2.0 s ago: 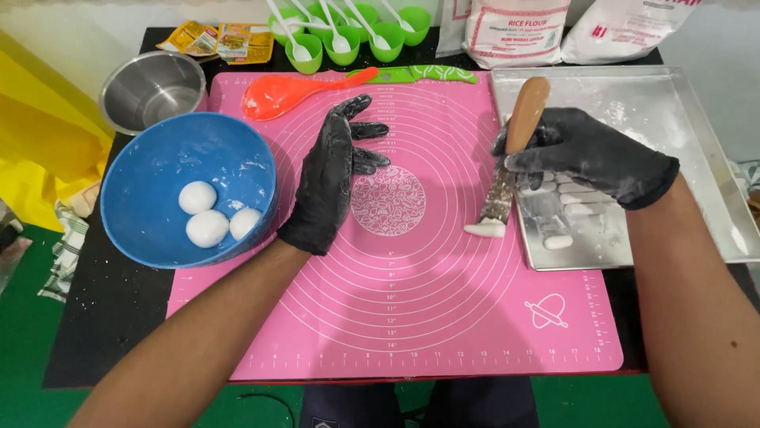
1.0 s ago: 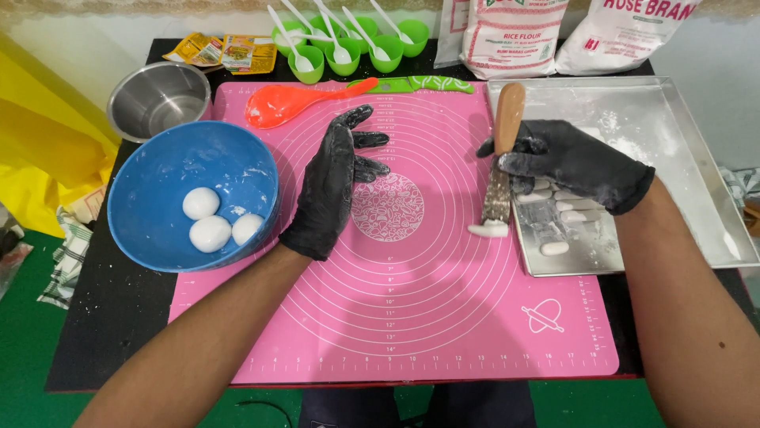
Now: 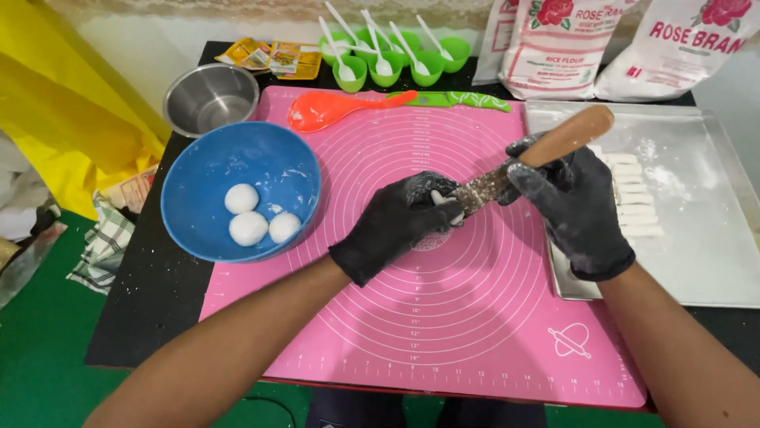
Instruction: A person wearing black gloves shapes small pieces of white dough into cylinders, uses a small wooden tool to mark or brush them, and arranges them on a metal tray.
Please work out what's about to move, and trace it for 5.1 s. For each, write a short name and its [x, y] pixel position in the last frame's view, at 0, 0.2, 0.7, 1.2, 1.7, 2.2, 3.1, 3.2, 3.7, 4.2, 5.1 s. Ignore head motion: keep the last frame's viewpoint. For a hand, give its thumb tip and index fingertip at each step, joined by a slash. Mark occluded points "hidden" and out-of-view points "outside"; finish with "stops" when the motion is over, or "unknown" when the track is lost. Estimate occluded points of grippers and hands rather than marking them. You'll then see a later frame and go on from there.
wooden-handled metal scraper: [528, 160] [528, 168] [527, 167] [514, 178] [515, 184] [518, 179] [530, 165] [535, 158] [514, 162] [492, 182] [487, 181]
small white dough cylinder: [446, 207] [443, 210] [436, 210] [436, 207] [432, 210] [433, 208] [435, 203] [434, 198] [425, 190] [429, 189] [436, 188]
left hand: [461, 208]/[459, 197] [463, 215]/[458, 206] [455, 213]/[453, 207] [460, 223]/[457, 204] [461, 227]/[459, 207] [458, 211]/[457, 189] [444, 184]/[447, 177] [440, 184]/[442, 172] [443, 196]/[445, 171] [448, 193]/[448, 171] [451, 190]/[450, 163]
right hand: [506, 175]/[519, 148] [503, 184]/[516, 156] [509, 182]/[519, 154] [495, 192]/[508, 165] [493, 196]/[504, 172] [499, 191]/[509, 168] [506, 181]/[518, 153] [510, 173]/[522, 150] [498, 163]/[504, 148] [483, 180]/[476, 172] [459, 205]/[475, 167]

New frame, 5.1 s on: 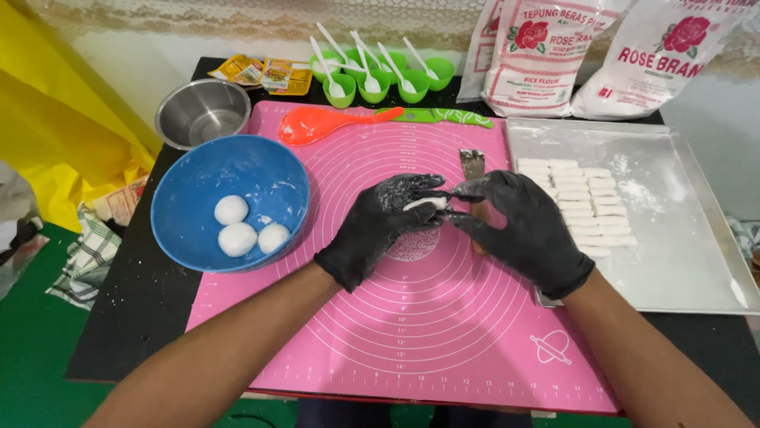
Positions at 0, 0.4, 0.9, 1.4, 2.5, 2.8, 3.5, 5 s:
small white dough cylinder: [425, 203] [428, 207] [424, 207] [439, 201] [451, 204] [450, 205] [447, 206] [451, 199]
left hand: [440, 206]/[438, 179] [441, 210]/[441, 186] [437, 202]/[436, 176] [421, 195]/[450, 180] [452, 213]/[454, 173] [441, 209]/[444, 170] [439, 212]/[442, 171] [434, 197]/[442, 172]
right hand: [449, 219]/[463, 183] [449, 218]/[457, 200] [450, 216]/[454, 200] [456, 207]/[463, 185] [459, 212]/[468, 189] [459, 213]/[466, 189] [457, 217]/[461, 190] [454, 207]/[466, 184]

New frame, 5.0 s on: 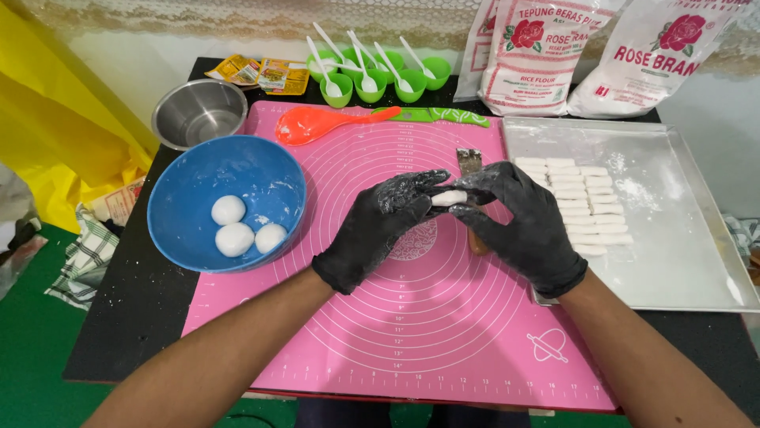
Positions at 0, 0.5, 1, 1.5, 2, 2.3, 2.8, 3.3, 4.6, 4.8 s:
small white dough cylinder: [449, 199] [451, 208] [452, 213] [454, 209] [456, 218] [455, 209] [445, 208] [454, 208] [442, 210] [442, 213]
left hand: [432, 197]/[439, 172] [436, 203]/[444, 175] [436, 208]/[441, 180] [438, 207]/[442, 175] [442, 210]/[443, 174] [446, 207]/[446, 181] [443, 215]/[438, 180] [438, 204]/[444, 186] [443, 212]/[437, 177] [441, 213]/[438, 180]
right hand: [452, 207]/[463, 184] [451, 217]/[459, 193] [446, 223]/[452, 199] [447, 222]/[452, 195] [446, 230]/[453, 208] [452, 214]/[456, 208] [448, 221]/[453, 195] [452, 217]/[459, 194] [443, 223]/[449, 200] [449, 218]/[450, 213]

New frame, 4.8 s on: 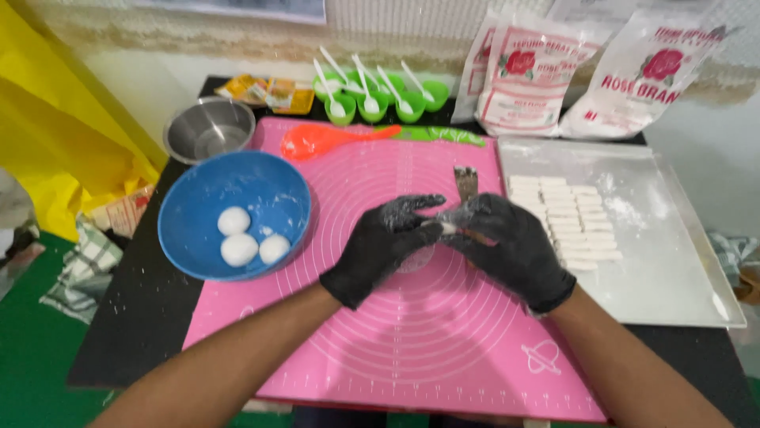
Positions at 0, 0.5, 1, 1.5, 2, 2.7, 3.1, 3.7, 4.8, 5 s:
small white dough cylinder: [441, 226] [427, 211] [417, 208] [417, 208] [430, 220] [432, 222] [435, 219] [446, 220] [454, 233] [455, 233]
left hand: [441, 226]/[437, 194] [437, 212]/[436, 198] [423, 204]/[425, 197] [428, 211]/[423, 195] [437, 225]/[430, 189] [440, 230]/[428, 181] [436, 225]/[429, 183] [428, 214]/[437, 183] [455, 237]/[466, 204] [460, 241]/[466, 207]
right hand: [448, 231]/[449, 226] [441, 229]/[451, 204] [443, 236]/[442, 214] [440, 240]/[439, 214] [443, 229]/[449, 204] [443, 231]/[447, 211] [443, 231]/[448, 206] [448, 231]/[456, 207] [444, 241]/[449, 217] [444, 244]/[447, 220]

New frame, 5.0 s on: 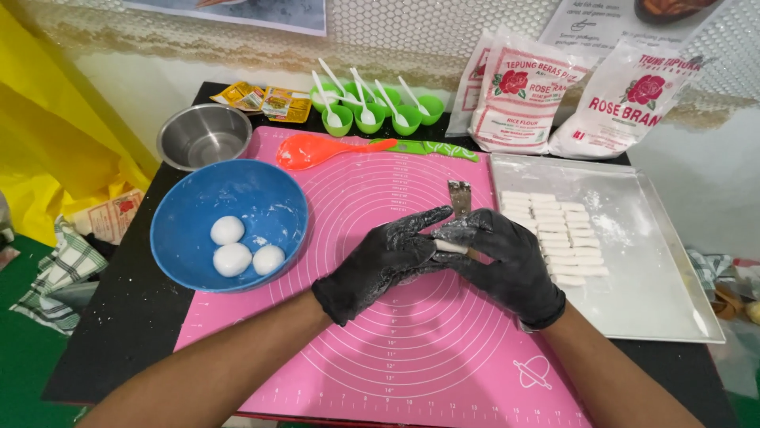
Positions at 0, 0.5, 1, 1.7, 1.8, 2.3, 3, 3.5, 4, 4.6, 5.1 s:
small white dough cylinder: [451, 247] [450, 239] [448, 241] [453, 242] [454, 244] [455, 246] [446, 237] [443, 233] [450, 235] [451, 243] [444, 230]
left hand: [457, 256]/[462, 221] [442, 245]/[443, 206] [435, 239]/[440, 208] [437, 237]/[444, 210] [439, 239]/[446, 210] [441, 242]/[444, 213] [434, 231]/[437, 205] [434, 227]/[438, 201] [433, 231]/[442, 205] [440, 237]/[445, 209] [431, 232]/[433, 199]
right hand: [439, 257]/[442, 234] [441, 252]/[448, 222] [442, 253]/[447, 228] [441, 253]/[450, 224] [439, 255]/[446, 228] [436, 255]/[443, 230] [439, 245]/[446, 219] [436, 249]/[449, 217] [441, 247]/[455, 220] [439, 253]/[446, 227] [446, 241]/[453, 215]

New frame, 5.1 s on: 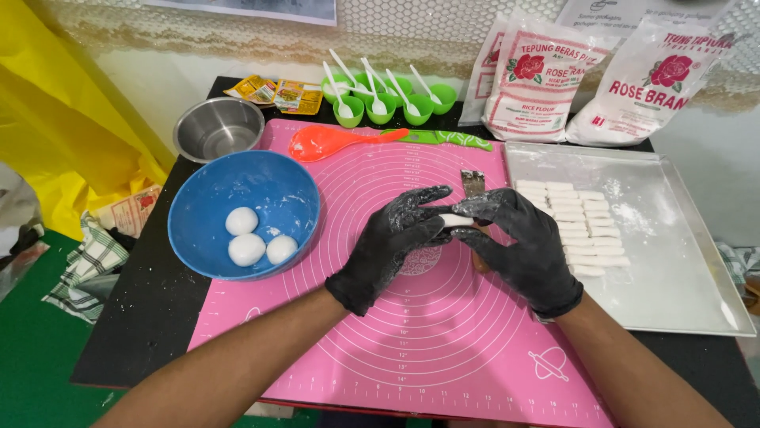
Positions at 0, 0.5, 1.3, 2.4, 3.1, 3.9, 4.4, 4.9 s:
small white dough cylinder: [456, 220] [457, 228] [458, 232] [465, 236] [450, 221] [456, 230] [453, 232] [460, 236]
left hand: [443, 221]/[445, 188] [447, 225]/[445, 193] [450, 228]/[446, 197] [454, 229]/[456, 199] [445, 226]/[440, 187] [444, 224]/[441, 189] [455, 230]/[447, 190] [458, 238]/[454, 199]
right hand: [458, 231]/[465, 205] [451, 238]/[457, 213] [447, 241]/[457, 217] [449, 245]/[456, 221] [452, 230]/[460, 205] [449, 240]/[454, 212] [444, 250]/[449, 215] [452, 243]/[453, 223]

